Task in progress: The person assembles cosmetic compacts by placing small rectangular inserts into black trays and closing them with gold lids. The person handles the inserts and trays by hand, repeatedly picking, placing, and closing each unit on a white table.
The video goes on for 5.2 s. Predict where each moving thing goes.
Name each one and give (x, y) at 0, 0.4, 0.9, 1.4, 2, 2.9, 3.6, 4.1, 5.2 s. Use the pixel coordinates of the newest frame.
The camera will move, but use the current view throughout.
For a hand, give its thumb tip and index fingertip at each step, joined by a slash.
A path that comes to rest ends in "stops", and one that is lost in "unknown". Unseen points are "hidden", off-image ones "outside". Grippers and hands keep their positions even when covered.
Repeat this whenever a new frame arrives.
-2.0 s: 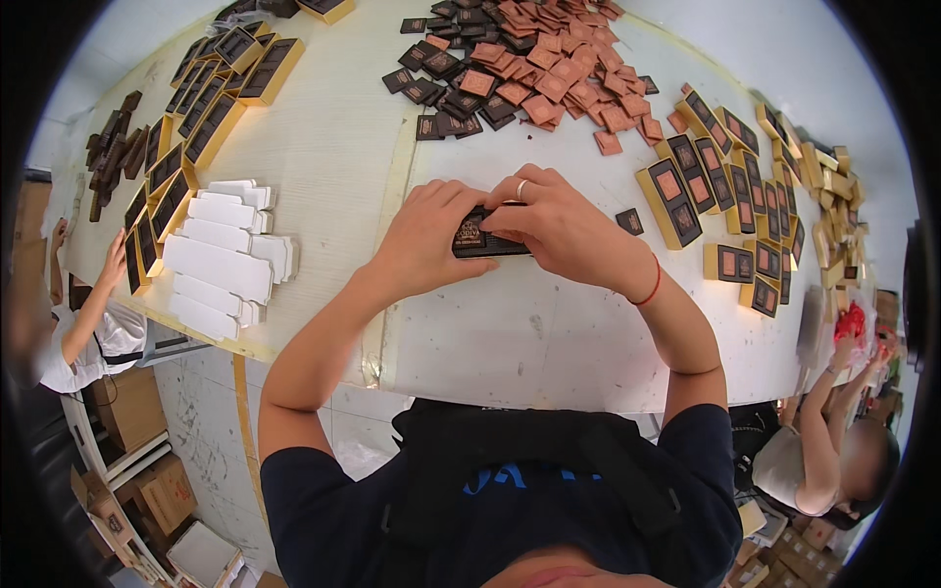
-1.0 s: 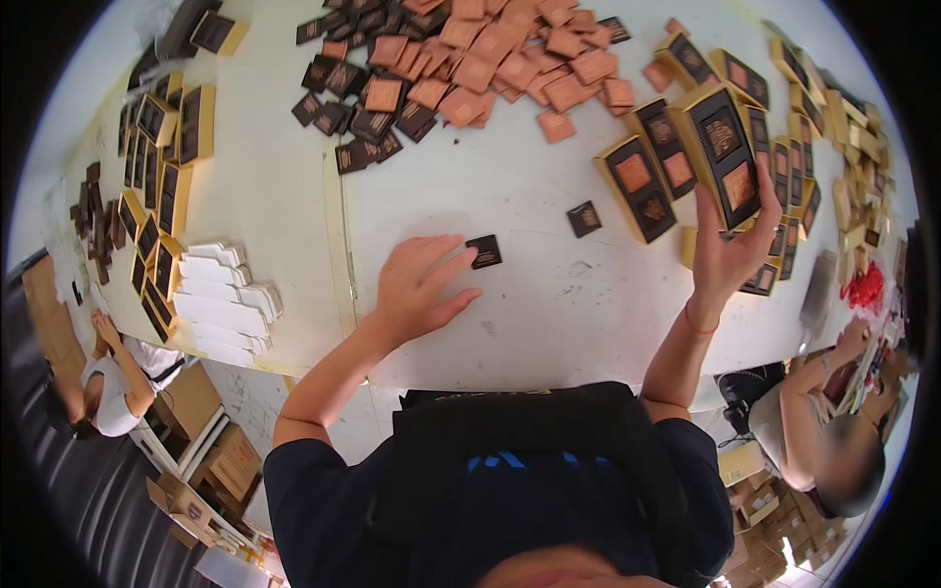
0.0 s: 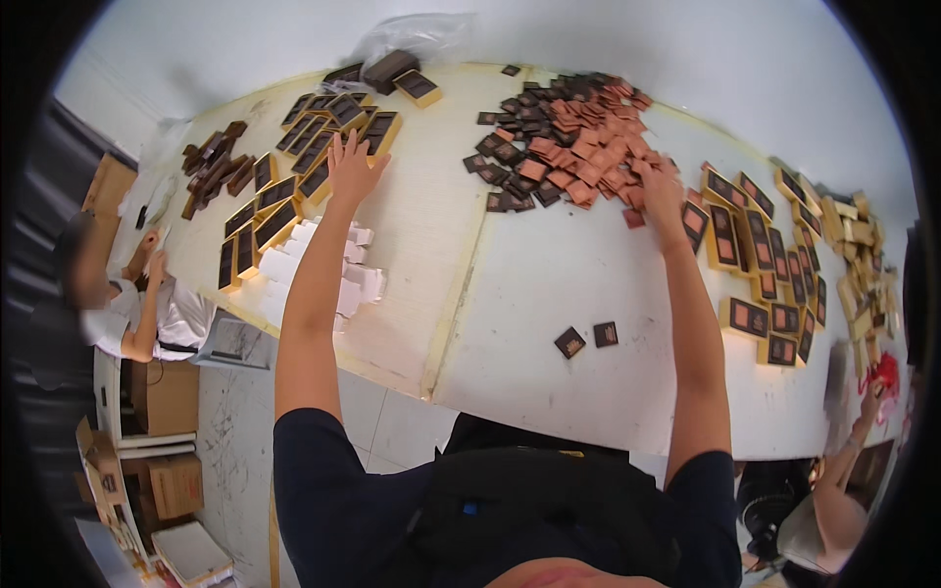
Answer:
gold box with black tray: (378, 134) (443, 228) (573, 288) (556, 303) (566, 298) (569, 302) (569, 303) (567, 302) (707, 304)
gold box with black tray: (316, 176) (316, 176) (316, 176) (316, 176) (316, 176) (316, 176) (316, 176) (316, 176) (451, 224)
copper square insert: hidden hidden (609, 243) (546, 292) (550, 298) (545, 298) (542, 297) (543, 298) (710, 290)
black square insert: hidden hidden hidden hidden hidden (544, 195) (607, 278) hidden (707, 319)
left hand: (383, 159)/(359, 141) (431, 251)/(410, 220) (536, 306)/(542, 252) (534, 322)/(545, 262) (539, 324)/(552, 297) (534, 320)/(551, 280) (533, 319)/(554, 276) (534, 319)/(556, 276) (436, 247)/(437, 207)
right hand: (633, 174)/(648, 158) (626, 254)/(631, 216) (612, 240)/(619, 239) (550, 296)/(558, 290) (550, 197)/(548, 187) (558, 199)/(553, 200) (610, 281)/(593, 275) (596, 320)/(576, 298) (610, 355)/(614, 324)

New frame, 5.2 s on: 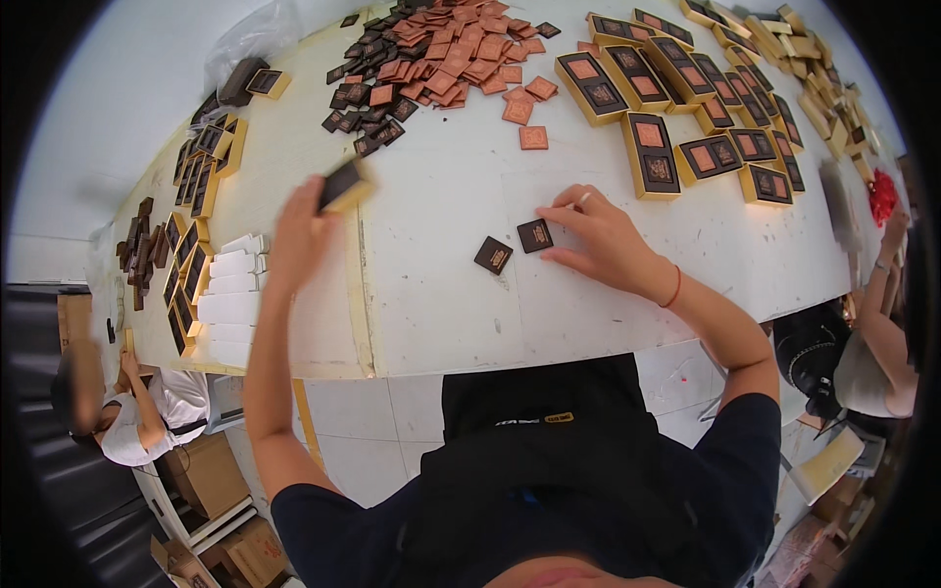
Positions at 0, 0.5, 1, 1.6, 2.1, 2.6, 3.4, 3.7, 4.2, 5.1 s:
gold box with black tray: (340, 188) (465, 232) (457, 237) (471, 233) (470, 233) (471, 230) (529, 200) (594, 161) stops
gold box with black tray: hidden hidden hidden hidden hidden hidden hidden hidden (260, 166) (436, 256)
black square insert: (535, 235) (483, 228) (445, 237) (452, 237) (451, 240) (451, 236) (515, 196) (576, 153) stops
copper square insert: (534, 137) (534, 137) (534, 137) (534, 139) (519, 179) hidden hidden (616, 163) stops
black square insert: (493, 256) (493, 256) (493, 256) (493, 256) (493, 256) (493, 256) (493, 256) (493, 256) (493, 256) (562, 263)
left hand: (333, 217)/(317, 179) (459, 259)/(439, 208) (466, 269)/(440, 215) (461, 267)/(451, 241) (463, 268)/(432, 203) (466, 266)/(439, 200) (375, 218)/(341, 176) (203, 231)/(179, 246) (274, 155)/(246, 159) (421, 287)/(405, 226)
right hand: (556, 251)/(544, 215) (494, 234)/(482, 231) (469, 243)/(449, 222) (541, 155)/(538, 129) (536, 178)/(523, 177) (499, 260)/(468, 233) (568, 231)/(534, 185) (628, 237)/(639, 137) unknown

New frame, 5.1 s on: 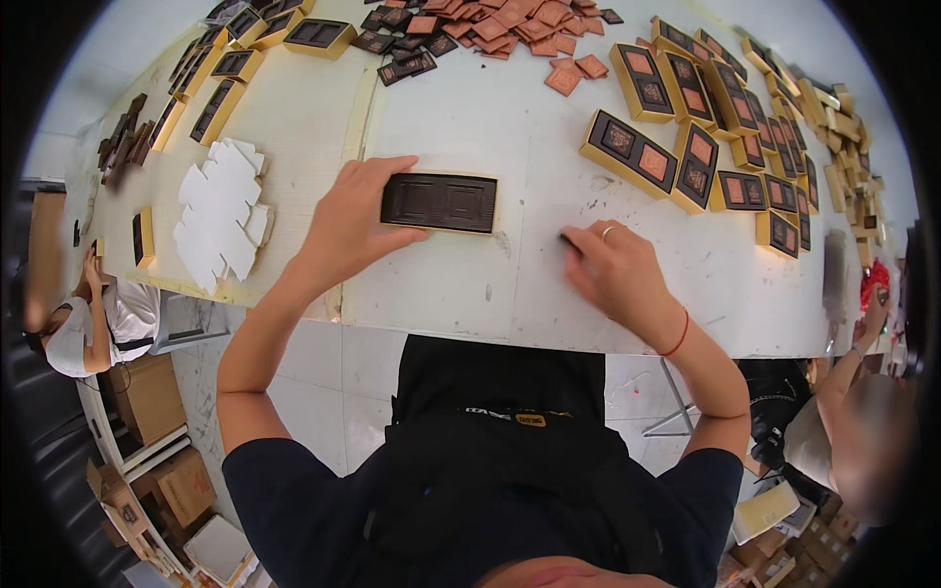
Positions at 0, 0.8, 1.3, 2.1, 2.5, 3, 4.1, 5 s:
gold box with black tray: (438, 203) (495, 210) (507, 209) (511, 208) (511, 208) (509, 204) (516, 214) (514, 216)
black square insert: (572, 244) (477, 214) (485, 210) stops
copper square insert: hidden hidden (555, 66) (530, 195) (544, 172) (525, 188) (537, 199) (538, 213)
left hand: (413, 233)/(414, 162) (483, 247)/(477, 206) (476, 242)/(494, 218) (472, 247)/(481, 220) (471, 246)/(479, 222) (474, 254)/(486, 227) (467, 247)/(484, 228) (465, 245)/(478, 225)
right hand: (572, 250)/(569, 229) (509, 207)/(504, 203) (557, 74)/(560, 75) (580, 215)/(549, 184) (553, 198)/(543, 172) (549, 203)/(552, 189) (541, 207)/(524, 182) (556, 257)/(549, 231)

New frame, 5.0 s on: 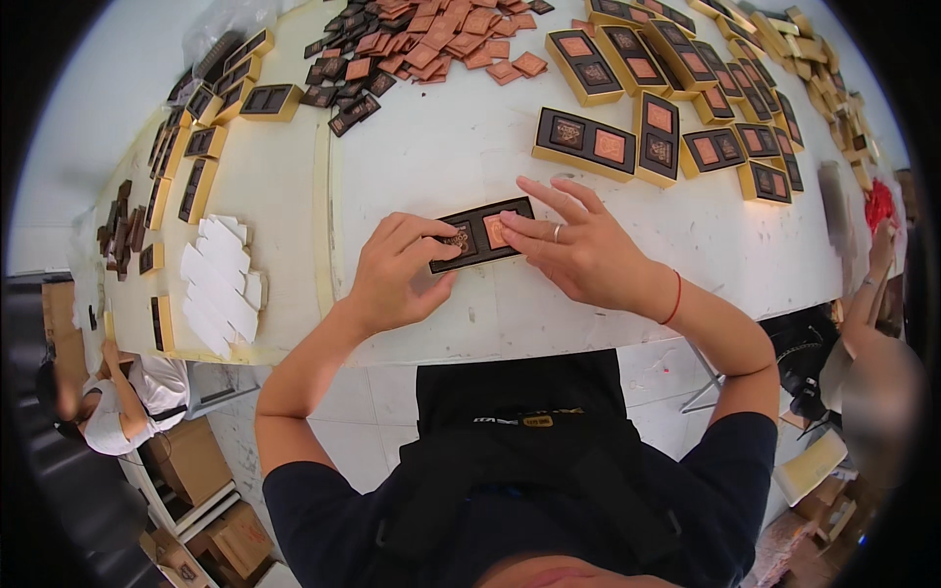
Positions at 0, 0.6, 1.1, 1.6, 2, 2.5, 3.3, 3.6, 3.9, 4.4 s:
gold box with black tray: (585, 144) (595, 150) (617, 78) stops
gold box with black tray: (481, 235) (595, 154) (617, 78) stops
gold box with black tray: (271, 101) (273, 116) (388, 211) (433, 225) (450, 230) (439, 233) (447, 228) (450, 227) (450, 235) (454, 236)
black square insert: (457, 240) (580, 142) (594, 68) stops
copper square insert: (498, 229) (624, 152) (630, 115) (634, 84) stops
copper square insert: (503, 72) (503, 72) (503, 72) (501, 75) (455, 184) (424, 239) (432, 238) (433, 238) stops
black square insert: hidden hidden (386, 145) (386, 145) (386, 145) (386, 145) (432, 144) (480, 198) (475, 210) (478, 226)
left hand: (444, 272)/(449, 252) (314, 150)/(288, 114) (425, 304)/(420, 242) (433, 260)/(409, 208) (452, 265)/(429, 203) (458, 266)/(426, 200) (446, 272)/(443, 236) (445, 271)/(442, 234) (450, 276)/(426, 216) (455, 278)/(433, 218)
right hand: (534, 263)/(520, 241) (589, 184)/(589, 140) (601, 96)/(597, 54) (504, 86)/(506, 78) (470, 170)/(455, 158) (444, 235)/(443, 220) (453, 137)/(436, 132) (492, 188)/(487, 181) (507, 204)/(469, 202) (532, 277)/(483, 241)

